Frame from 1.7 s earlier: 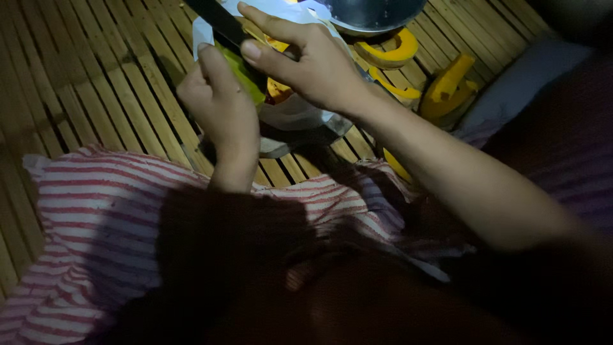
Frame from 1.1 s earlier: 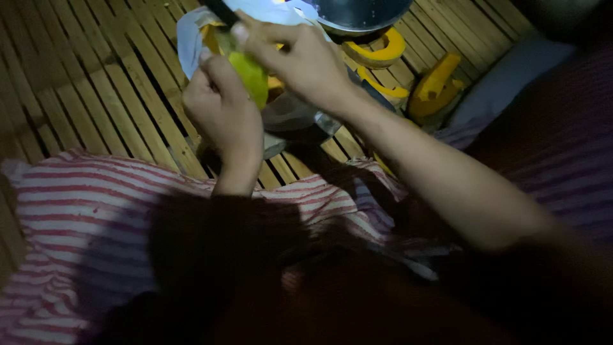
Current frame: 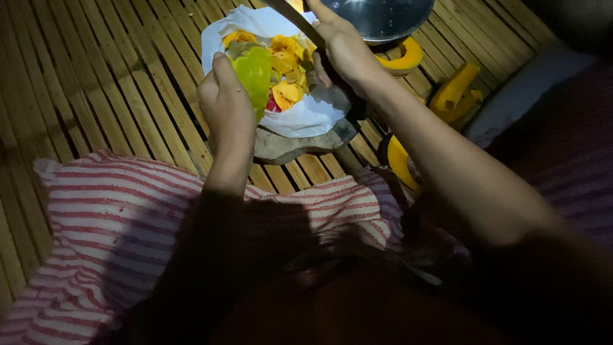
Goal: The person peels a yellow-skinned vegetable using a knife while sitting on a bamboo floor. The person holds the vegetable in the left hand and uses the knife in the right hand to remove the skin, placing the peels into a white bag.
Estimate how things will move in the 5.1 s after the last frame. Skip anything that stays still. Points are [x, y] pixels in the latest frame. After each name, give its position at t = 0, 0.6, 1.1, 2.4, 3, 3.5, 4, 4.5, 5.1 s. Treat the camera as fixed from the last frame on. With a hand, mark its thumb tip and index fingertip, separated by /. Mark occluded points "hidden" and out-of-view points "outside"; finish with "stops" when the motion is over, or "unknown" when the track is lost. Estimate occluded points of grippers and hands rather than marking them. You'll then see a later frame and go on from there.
yellow-green squash wedge: [252, 79] [250, 82] [259, 92] [261, 49] [278, 51] [283, 55] [288, 62] [284, 62] [284, 69]
large dark-bladed knife: [301, 23] [288, 35] [297, 35] [257, 43] [256, 44] [261, 43] [260, 41] [264, 43] [262, 50]
left hand: [217, 54]/[251, 71] [215, 59]/[241, 86] [233, 68]/[270, 80] [279, 71]/[268, 49] [291, 69]/[275, 51] [296, 69]/[282, 59] [295, 81]/[270, 72] [292, 80]/[278, 64] [301, 90]/[282, 77]
right hand: [314, 24]/outside [310, 37]/outside [315, 27]/[316, 20] [289, 69]/[283, 32] [289, 80]/[280, 26] [291, 82]/[285, 36] [286, 73]/[276, 42] [287, 84]/[287, 34] [290, 88]/[284, 41]

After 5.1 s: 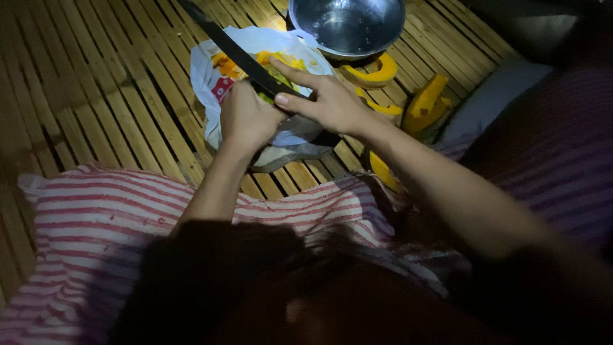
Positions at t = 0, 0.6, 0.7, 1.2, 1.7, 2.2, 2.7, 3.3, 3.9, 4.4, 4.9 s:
yellow-green squash wedge: [272, 84] [272, 93] [272, 90] [259, 71] [248, 84] [279, 108] [277, 113] [266, 128] [300, 125] [305, 150] [267, 118]
large dark-bladed knife: [251, 67] [253, 65] [258, 57] [285, 44] [277, 62] [279, 67] [301, 46] [302, 46] [319, 31] [286, 56] [311, 32]
white plastic bag of peels: [262, 84] [262, 84] [262, 84] [262, 84] [262, 84] [262, 84] [262, 84] [269, 100] [274, 97] [264, 99] [272, 96]
left hand: [289, 104]/[271, 91] [294, 113]/[282, 94] [293, 106]/[273, 91] [295, 79]/[257, 62] [272, 87]/[252, 80] [301, 124]/[276, 112] [295, 128]/[271, 113] [273, 112]/[279, 114] [316, 151]/[300, 120] [307, 188]/[298, 141] [279, 131]/[267, 105]
right hand: [278, 103]/[272, 58] [288, 97]/[278, 64] [285, 92]/[280, 61] [307, 48]/[323, 87] [299, 64]/[297, 72] [285, 83]/[299, 39] [313, 60]/[313, 40] [304, 54]/[295, 55] [320, 22]/[309, 30] [292, 65]/[285, 45] [330, 41]/[311, 38]

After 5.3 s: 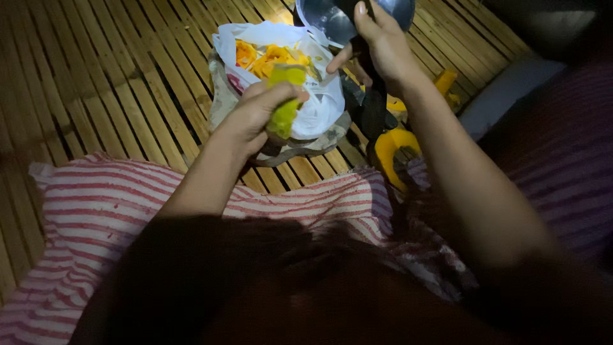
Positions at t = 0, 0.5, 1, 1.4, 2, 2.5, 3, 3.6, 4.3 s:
yellow-green squash wedge: [284, 98] [318, 119] [318, 121] [290, 90] [270, 108] [344, 129] [286, 79] [278, 64] [281, 58]
large dark-bladed knife: [356, 19] [329, 18] [313, 44] [319, 46] [332, 37] [339, 4] [340, 3] [307, 6] [261, 57]
white plastic bag of peels: [282, 77] [280, 76] [280, 76] [294, 82] [284, 79] stops
left hand: [299, 93]/[301, 88] [326, 127]/[328, 107] [321, 145]/[321, 118] [293, 116]/[287, 81] [274, 139]/[262, 107] [342, 165]/[343, 122] [292, 83]/[299, 60] [293, 70]/[290, 56] [288, 89]/[283, 62]
right hand: [362, 4]/outside [344, 21]/[336, 2] [330, 57]/[322, 42] [335, 56]/[325, 36] [343, 56]/[351, 56] [354, 21]/[357, 25] [367, 17]/[360, 19] outside/[322, 23] [289, 94]/[287, 36]

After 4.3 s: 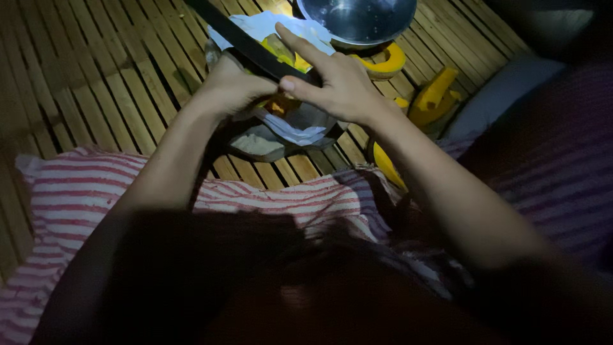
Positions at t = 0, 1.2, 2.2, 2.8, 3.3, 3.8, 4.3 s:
yellow-green squash wedge: [276, 52] [273, 56] [274, 56] [273, 45] [258, 48] [248, 58] [249, 56]
large dark-bladed knife: [255, 52] [267, 44] [276, 31] [279, 19] [303, 2] [275, 30] [276, 42]
left hand: [283, 85]/[278, 56] [295, 89]/[282, 68] [305, 76]/[272, 61] [304, 71]/[273, 43] [291, 66]/[254, 44] [280, 70]/[252, 55] [273, 61]/[263, 49]
right hand: [285, 91]/[283, 29] [288, 82]/[284, 30] [288, 61]/[285, 19] [291, 35]/[291, 33] [315, 8]/[318, 61] [303, 27]/[288, 38] [303, 35]/[295, 28]

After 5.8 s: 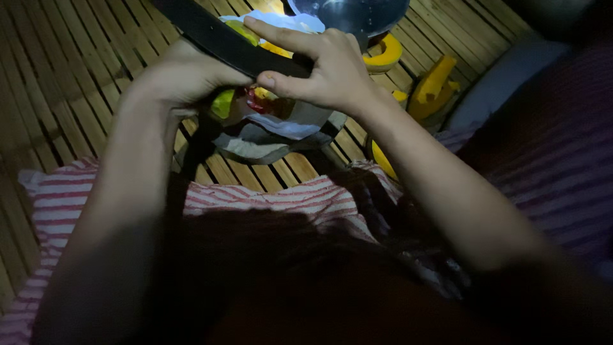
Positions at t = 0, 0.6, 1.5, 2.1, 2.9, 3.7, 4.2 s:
yellow-green squash wedge: [232, 65] [235, 58] [237, 54] [240, 63] [244, 54] [251, 66] [243, 79]
large dark-bladed knife: [232, 48] [232, 44] [241, 46] [244, 43] [229, 15] [248, 27] [300, 21]
left hand: [259, 79]/[258, 52] [249, 90]/[246, 73] [271, 82]/[257, 60] [273, 86]/[267, 65] [280, 60]/[236, 33] [287, 87]/[256, 50] [270, 102]/[255, 70]
right hand: [265, 87]/[253, 27] [275, 76]/[255, 24] [266, 78]/[248, 30] [267, 74]/[262, 20] [247, 30]/[241, 27] [259, 50]/[259, 20] [309, 8]/[309, 53]

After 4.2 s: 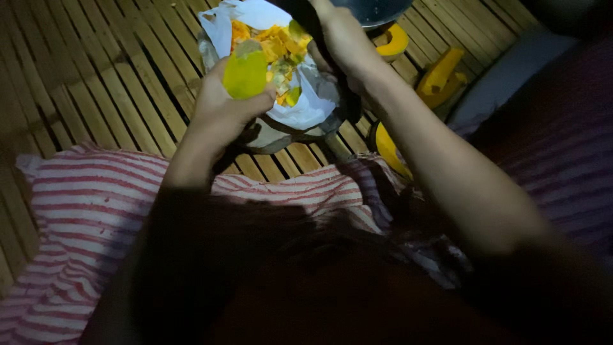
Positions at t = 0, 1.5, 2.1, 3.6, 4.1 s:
yellow-green squash wedge: [245, 71] [236, 44] [242, 47] [245, 40] [241, 38]
large dark-bladed knife: [303, 11] [236, 37] [248, 29] [233, 52] [233, 54]
left hand: [273, 95]/[257, 62] [271, 74]/[256, 40] [276, 63]/[257, 44] [270, 63]/[254, 34] [271, 63]/[251, 41]
right hand: outside/[312, 44] [268, 63]/[249, 10] [266, 56]/[258, 2] [256, 88]/[247, 18] [266, 82]/[248, 23]

